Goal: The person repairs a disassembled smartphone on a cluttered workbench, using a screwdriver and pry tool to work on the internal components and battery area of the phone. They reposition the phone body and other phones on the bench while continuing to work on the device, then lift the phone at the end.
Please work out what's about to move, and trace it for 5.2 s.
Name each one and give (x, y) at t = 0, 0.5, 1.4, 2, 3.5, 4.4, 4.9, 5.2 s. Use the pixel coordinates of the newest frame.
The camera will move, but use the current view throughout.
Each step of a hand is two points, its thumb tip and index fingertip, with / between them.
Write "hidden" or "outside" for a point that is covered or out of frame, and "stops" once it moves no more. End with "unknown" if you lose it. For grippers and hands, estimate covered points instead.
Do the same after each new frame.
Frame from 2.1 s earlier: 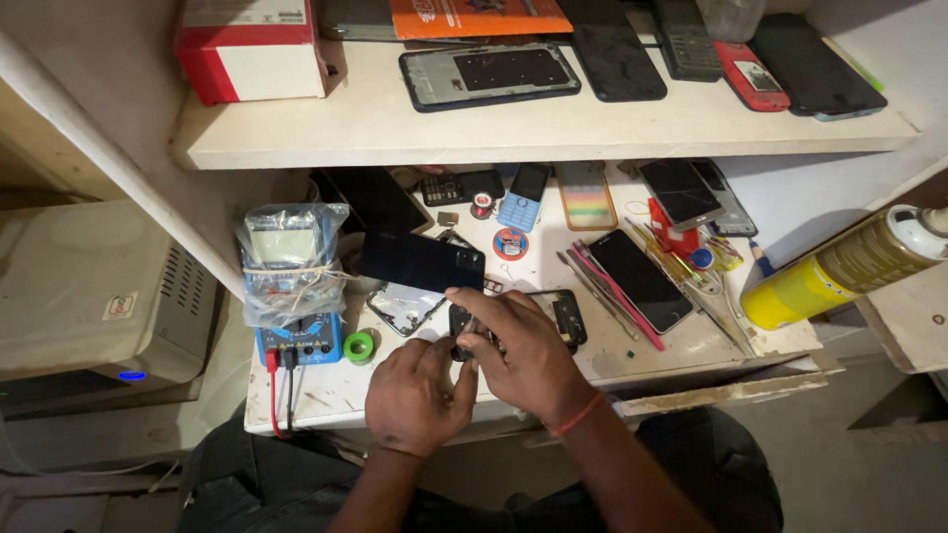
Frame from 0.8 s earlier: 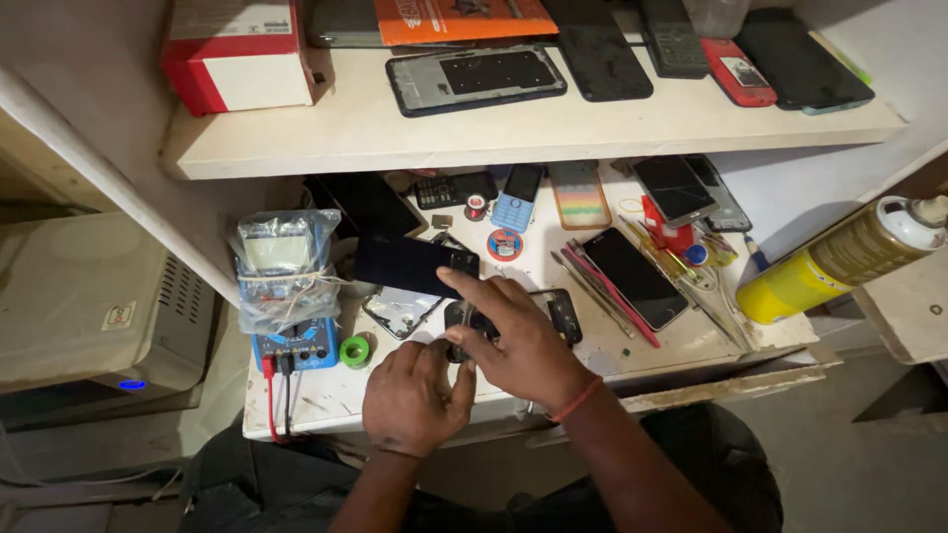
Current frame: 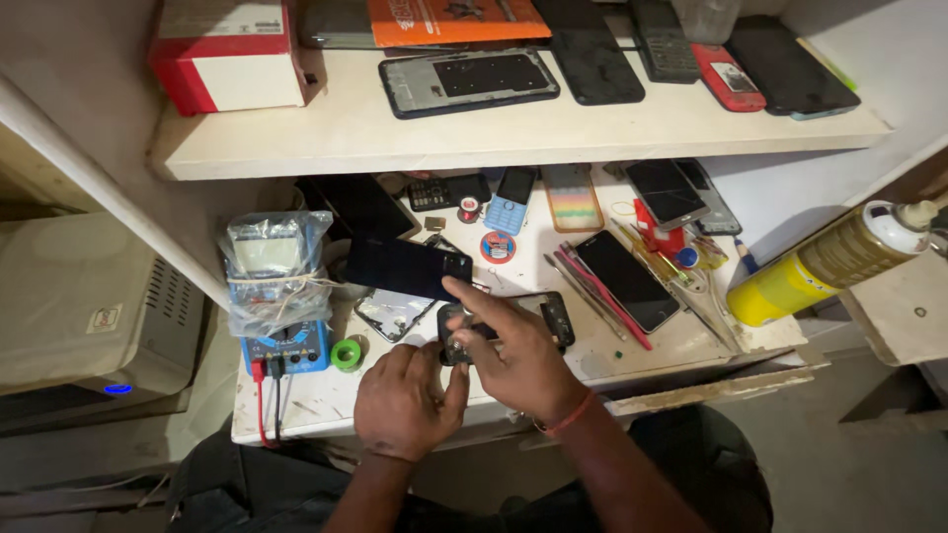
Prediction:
small silver precision screwdriver: (462, 315) (461, 315) (463, 317) (466, 314) (479, 293) (477, 295) (477, 294) (465, 303)
left hand: (461, 367)/(438, 345) (462, 367)/(439, 349) (454, 367)/(441, 342) (451, 367)/(442, 348) (456, 372)/(453, 358) stops
right hand: (460, 334)/(448, 279) (457, 336)/(444, 277) (461, 330)/(448, 277) (467, 334)/(457, 280) (473, 305)/(478, 255) (467, 309)/(471, 256) (467, 308)/(472, 257) (467, 311)/(452, 257)

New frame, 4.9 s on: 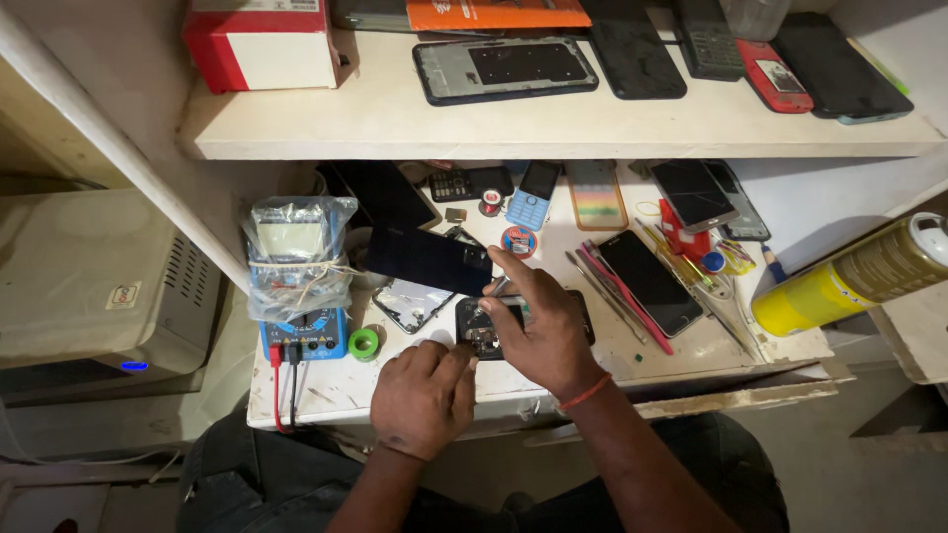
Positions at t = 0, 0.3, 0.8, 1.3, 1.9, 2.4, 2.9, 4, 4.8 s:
small silver precision screwdriver: (495, 289) (483, 297) (478, 287) (479, 294) (481, 301) (479, 303) (476, 304) (477, 305) hidden
left hand: (470, 366)/(468, 352) (468, 364)/(468, 351) (469, 365)/(468, 352) (469, 367)/(467, 350) (468, 368)/(467, 350) (469, 366)/(465, 352) (466, 368)/(466, 343) (471, 361)/(460, 336) (471, 361)/(460, 335)
right hand: (484, 302)/(493, 250) (484, 305)/(472, 250) (478, 302)/(462, 238) (476, 291)/(516, 292) (475, 297)/(465, 288) (469, 314)/(501, 302) (479, 311)/(487, 308) (476, 313)/(492, 300) (480, 304)/(511, 301)

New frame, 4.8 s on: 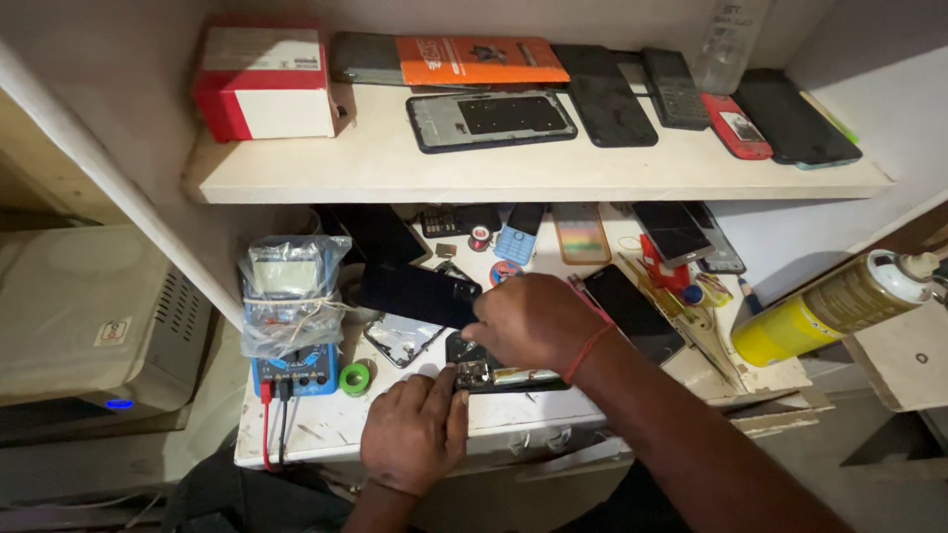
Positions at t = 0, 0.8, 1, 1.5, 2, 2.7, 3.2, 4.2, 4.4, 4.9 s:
small silver precision screwdriver: hidden (491, 320) (484, 329) (499, 310) (497, 311) (498, 311) (495, 312) (477, 322) (473, 318) (465, 321)
left hand: (461, 394)/(450, 367) (461, 386)/(442, 354) (452, 372)/(439, 350) (439, 368)/(436, 359) (439, 372)/(432, 356) (447, 375)/(441, 354) (454, 379)/(445, 357) stops
right hand: (469, 337)/(500, 333) (480, 337)/(488, 333) (473, 346)/(480, 343) (488, 321)/(495, 322) (491, 323)/(497, 324) (489, 323)/(500, 324) (489, 323)/(499, 324) (470, 320)/(502, 313) (473, 331)/(482, 319) (467, 323)/(460, 317)

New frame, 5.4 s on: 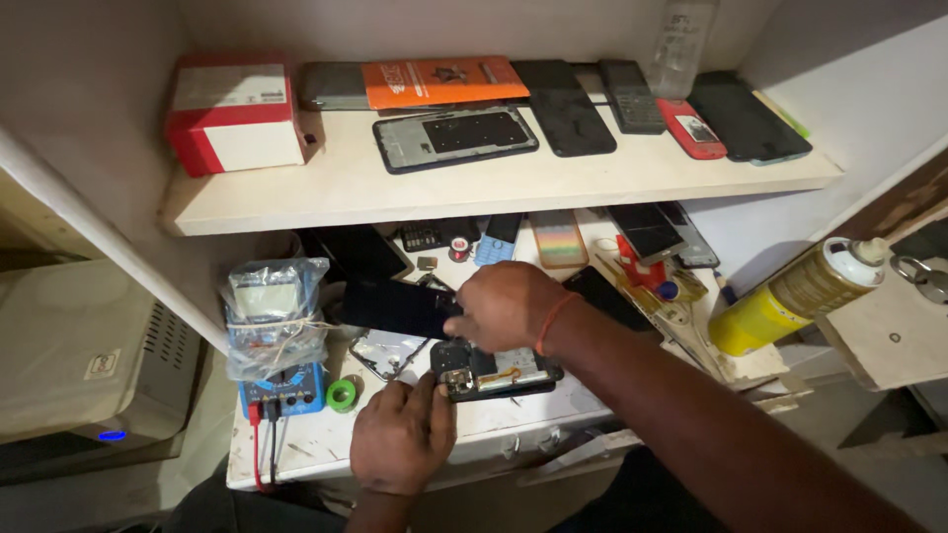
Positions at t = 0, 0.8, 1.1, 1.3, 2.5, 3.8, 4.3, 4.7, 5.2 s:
right hand: (462, 330)/(490, 324) (458, 334)/(475, 322) (470, 333)/(480, 330) (480, 335)/(462, 333) (460, 336)/(467, 334) (472, 338)/(449, 334) (472, 340)/(485, 338) (465, 337)/(477, 336) (455, 350)/(462, 347)

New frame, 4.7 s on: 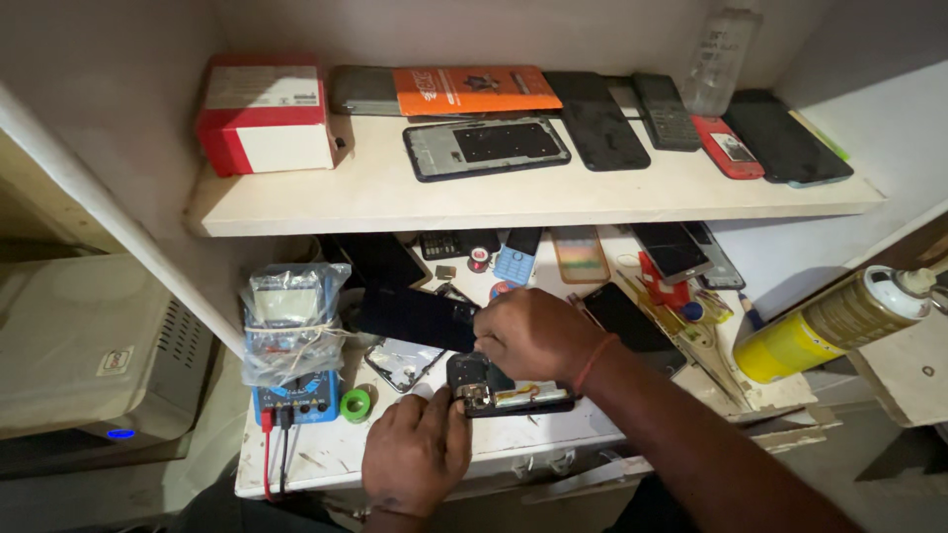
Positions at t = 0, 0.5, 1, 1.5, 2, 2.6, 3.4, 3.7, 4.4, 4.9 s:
small silver precision screwdriver: (486, 349) (485, 345) (472, 360) (506, 330) (503, 333) (487, 351) (487, 350) (485, 348) (482, 344) (484, 336)
left hand: (458, 406)/(448, 388) (459, 403)/(432, 371) (441, 394)/(436, 387) (439, 395)/(434, 383) (440, 395)/(435, 377) (457, 408)/(446, 383) stops
right hand: (480, 349)/(492, 348) (470, 362)/(477, 359) (462, 375)/(466, 370) (505, 340)/(512, 339) (500, 346)/(511, 343) (495, 346)/(493, 351) (493, 344)/(496, 350) (494, 347)/(497, 351) (494, 349)/(508, 342) (486, 355)/(509, 343)

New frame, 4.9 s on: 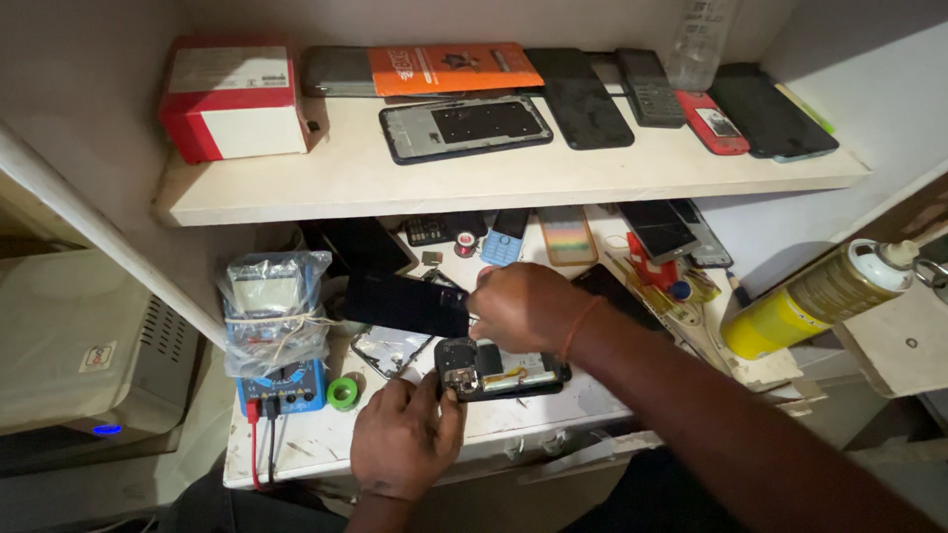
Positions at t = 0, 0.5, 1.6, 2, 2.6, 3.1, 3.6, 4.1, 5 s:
left hand: (450, 394)/(437, 373) (440, 409)/(433, 370) (439, 409)/(435, 370) (439, 408)/(432, 371) (453, 396)/(435, 375) (448, 394)/(439, 375) (456, 400)/(440, 382) (458, 401)/(439, 384) (436, 414)/(424, 395)
right hand: (476, 340)/(499, 328) (469, 333)/(468, 324) (475, 307)/(471, 270) (460, 322)/(457, 273) (464, 324)/(462, 274) (474, 317)/(467, 267) (476, 317)/(473, 273) (474, 319)/(473, 273) (476, 315)/(476, 266)

